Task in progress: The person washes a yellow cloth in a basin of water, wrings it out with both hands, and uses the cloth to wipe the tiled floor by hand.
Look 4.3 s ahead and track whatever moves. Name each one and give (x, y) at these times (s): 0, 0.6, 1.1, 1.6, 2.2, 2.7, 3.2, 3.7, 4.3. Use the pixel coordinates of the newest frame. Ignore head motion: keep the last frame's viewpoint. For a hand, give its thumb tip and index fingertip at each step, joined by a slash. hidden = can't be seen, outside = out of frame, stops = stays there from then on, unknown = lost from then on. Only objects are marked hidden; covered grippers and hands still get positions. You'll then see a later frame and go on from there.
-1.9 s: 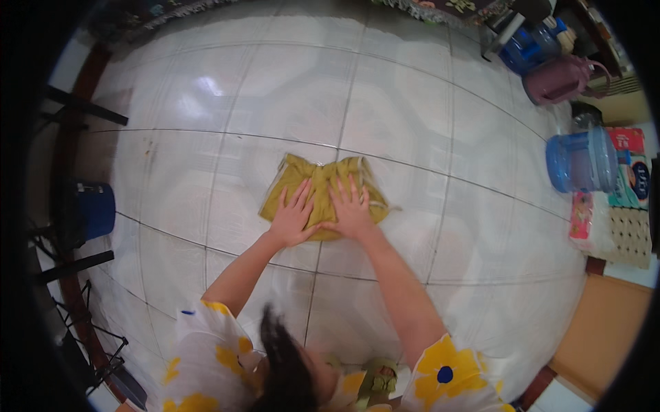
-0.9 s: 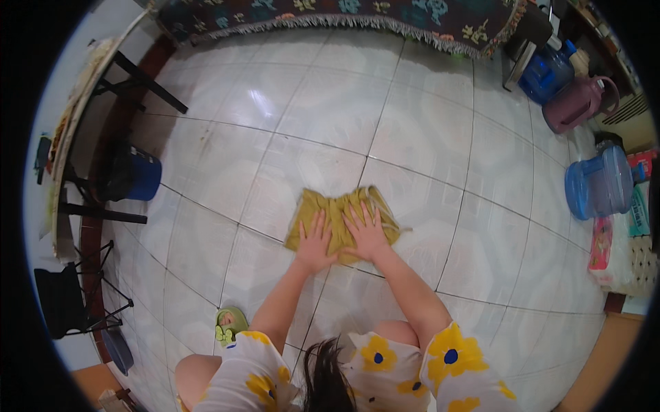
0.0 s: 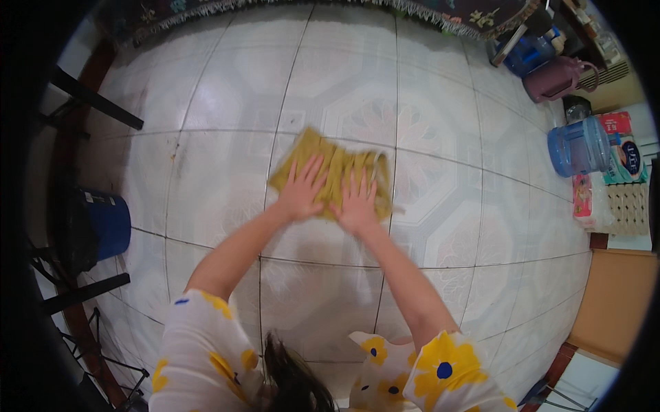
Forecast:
yellow cloth: (332, 179) (321, 222) (339, 152) (293, 110) (278, 221) (265, 197) (249, 113) (251, 237) (258, 214)
left hand: (321, 205)/(323, 172) (312, 254)/(318, 221) (323, 171)/(338, 141) (280, 130)/(283, 103) (278, 252)/(269, 218) (261, 230)/(256, 197) (252, 137)/(241, 113) (259, 267)/(240, 239) (267, 245)/(249, 217)
right hand: (327, 205)/(341, 176) (315, 256)/(334, 231) (321, 170)/(349, 152) (285, 128)/(308, 95) (276, 252)/(285, 218) (262, 230)/(270, 196) (251, 132)/(257, 106) (259, 264)/(255, 236) (262, 243)/(266, 213)

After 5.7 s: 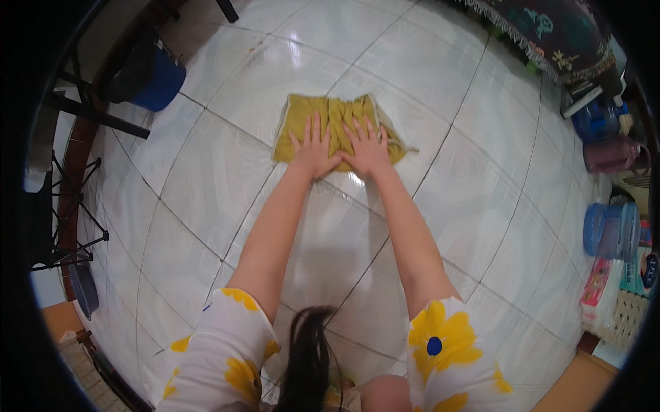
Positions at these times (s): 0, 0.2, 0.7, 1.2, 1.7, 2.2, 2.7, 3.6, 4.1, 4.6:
yellow cloth: (335, 132) (335, 139) (320, 228) (302, 294) (322, 251) (326, 235) (316, 299) (327, 242) (262, 287) (239, 169)
left hand: (340, 158)/(325, 128) (336, 166)/(324, 135) (311, 263)/(308, 228) (284, 323)/(285, 295) (314, 283)/(311, 251) (318, 266)/(312, 233) (300, 329)/(305, 300) (308, 274)/(313, 242) (253, 318)/(246, 293) (230, 200)/(232, 169)

